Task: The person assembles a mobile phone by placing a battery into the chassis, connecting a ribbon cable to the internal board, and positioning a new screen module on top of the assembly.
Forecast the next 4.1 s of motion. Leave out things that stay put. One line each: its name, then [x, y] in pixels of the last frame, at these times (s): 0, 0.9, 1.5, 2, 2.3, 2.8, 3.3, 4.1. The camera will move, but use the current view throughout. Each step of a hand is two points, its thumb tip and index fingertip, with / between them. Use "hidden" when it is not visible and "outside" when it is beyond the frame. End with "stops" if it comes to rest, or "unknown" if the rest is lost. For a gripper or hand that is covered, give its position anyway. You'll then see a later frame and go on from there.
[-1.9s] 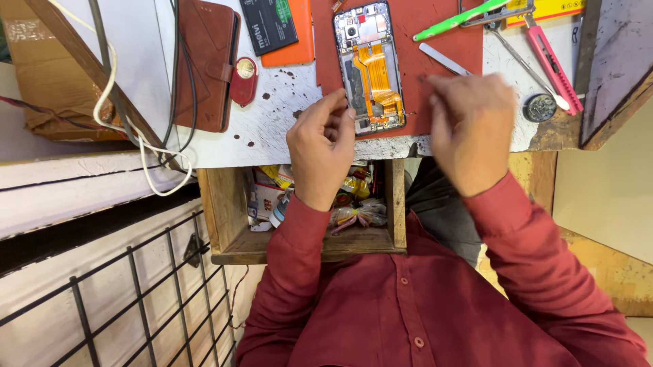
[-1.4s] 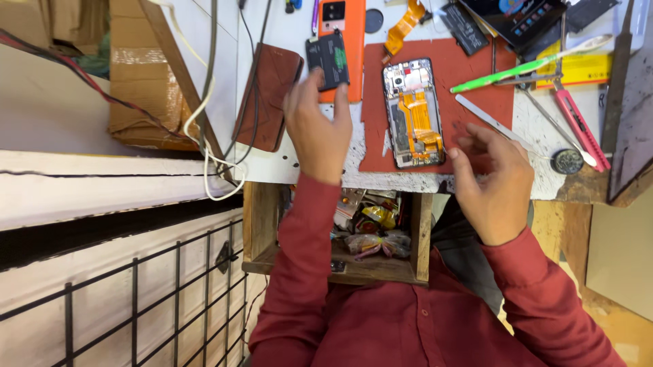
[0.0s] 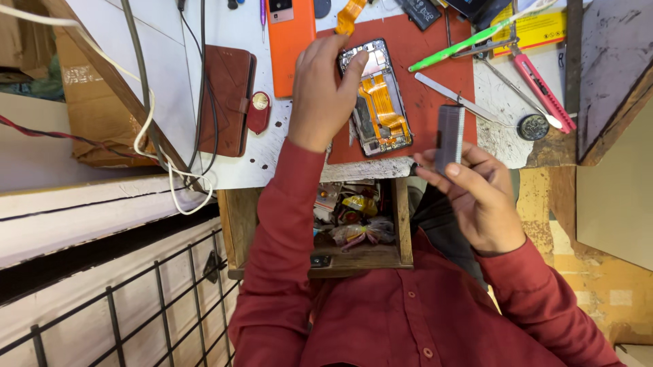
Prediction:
open phone chassis: [375, 98] [386, 137] stops
black metvi battery: [450, 138] [435, 139] [405, 142] [403, 139] stops
left hand: [363, 51]/[348, 38] [340, 132]/[330, 123] [355, 134]/[344, 104] [358, 143]/[349, 104] [358, 142]/[349, 105] [359, 142]/[348, 105] [364, 121]/[356, 108] [367, 120]/[356, 113]
right hand: [452, 166]/[439, 150] [435, 170]/[443, 119] [420, 168]/[412, 118] [419, 167]/[409, 118] [417, 165]/[406, 116] [417, 165]/[406, 117] [417, 167]/[407, 118] [417, 171]/[407, 118]

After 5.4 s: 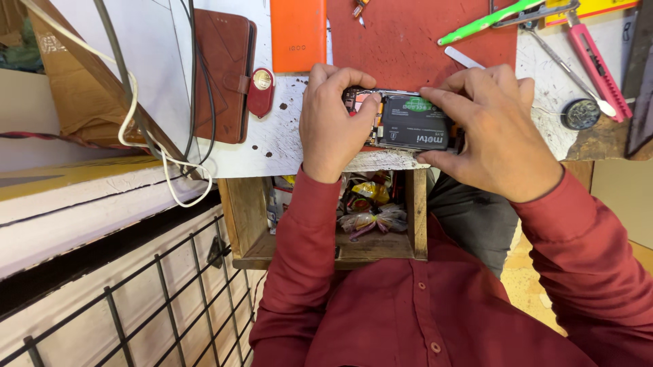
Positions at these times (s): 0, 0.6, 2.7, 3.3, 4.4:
open phone chassis: [398, 119] [408, 124] [368, 91] stops
black metvi battery: [414, 122] [424, 128] [374, 101] stops
black replacement screen module: hidden outside [540, 4] [497, 77] [459, 51]
left hand: [373, 95]/[367, 88] [364, 96]/[355, 81] [422, 147]/[404, 133] [414, 130]/[403, 126] [412, 139]/[406, 127]
right hand: [429, 162]/[424, 93] [420, 155]/[441, 70] outside [482, 105]/[509, 65] [481, 78]/[515, 16]

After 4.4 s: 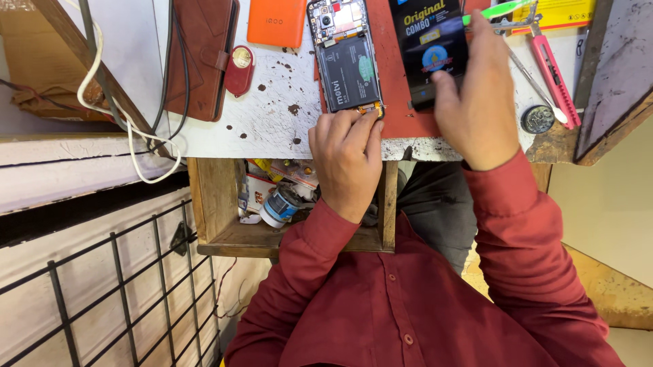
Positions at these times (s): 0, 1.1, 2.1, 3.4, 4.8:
black replacement screen module: [432, 43] [436, 47] [436, 47] [443, 53] [416, 43]
metal tweezers: hidden [503, 99] [469, 102] [490, 44] [490, 44]
left hand: [380, 125]/[376, 112] [380, 125]/[374, 114] [381, 125]/[374, 113] [369, 105]/[394, 115] [375, 105]/[390, 111]
right hand: [448, 76]/[482, 19] [483, 113]/[480, 108] [436, 108]/[447, 102] [441, 103]/[481, 66] [422, 75]/[435, 56]

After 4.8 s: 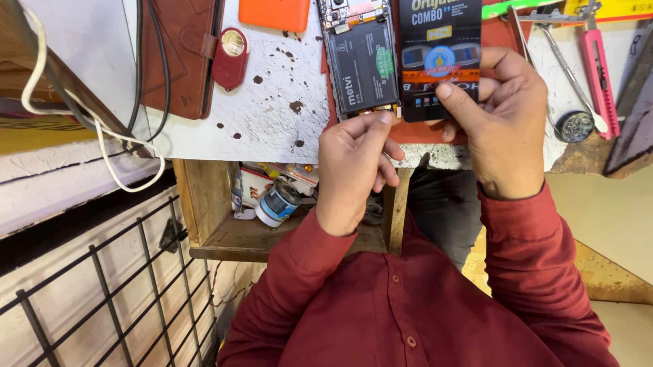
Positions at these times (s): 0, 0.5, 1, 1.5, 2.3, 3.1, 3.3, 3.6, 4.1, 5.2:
black replacement screen module: [440, 49] [436, 39] [432, 30] [426, 29] [424, 34] [425, 40] [427, 38] [425, 40] [425, 39] [428, 29]
left hand: [385, 116]/[400, 120] [389, 109]/[398, 115] [393, 100]/[397, 111] [390, 100]/[395, 105] [389, 98]/[394, 106] [384, 112]/[395, 119] [385, 117]/[398, 119] [386, 118]/[397, 117] [384, 130]/[391, 128] outside
right hand: [442, 84]/[458, 60] [437, 78]/[453, 56] [432, 74]/[450, 50] [433, 72]/[446, 50] [433, 75]/[444, 51] [453, 83]/[461, 53] [443, 106]/[476, 58] [429, 121]/[463, 67] [433, 116]/[458, 85] [443, 111]/[477, 79]

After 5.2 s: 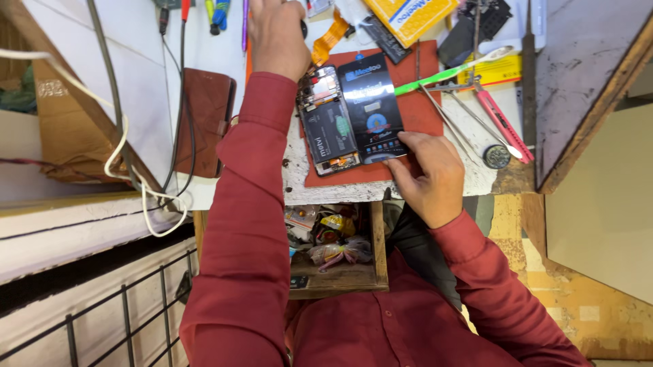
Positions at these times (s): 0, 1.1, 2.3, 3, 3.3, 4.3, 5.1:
small black round disc: [304, 30] [304, 30] [304, 30] hidden hidden [360, 171] [355, 160]
right hand: [390, 160]/[403, 135] [395, 156]/[407, 128] [385, 163]/[398, 141] [391, 164]/[401, 139] [389, 165]/[403, 143] [386, 161]/[399, 141] [385, 107]/[386, 97]

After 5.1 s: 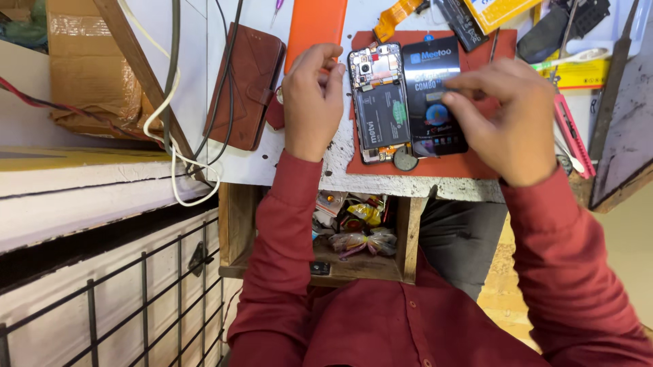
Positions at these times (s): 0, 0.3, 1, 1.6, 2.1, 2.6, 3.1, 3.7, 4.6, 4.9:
open phone chassis: [380, 103] [375, 89] [372, 91] [374, 95] [374, 97] [377, 99] [374, 99] [374, 98] [379, 99] [379, 99]
left hand: [338, 64]/[339, 49] [345, 60]/[344, 49] [350, 61]/[348, 46] [355, 78]/[353, 47] [362, 95]/[357, 50] [363, 95]/[355, 54] [361, 97]/[353, 50] [359, 97]/[348, 44] stops
right hand: [452, 96]/[457, 84] [406, 76]/[400, 72] [391, 66]/[380, 70] [388, 73]/[383, 72] [395, 78]/[374, 74] [397, 82]/[371, 76] [397, 85]/[367, 77] [396, 84]/[368, 79] [402, 84]/[376, 78] [402, 84]/[378, 77]

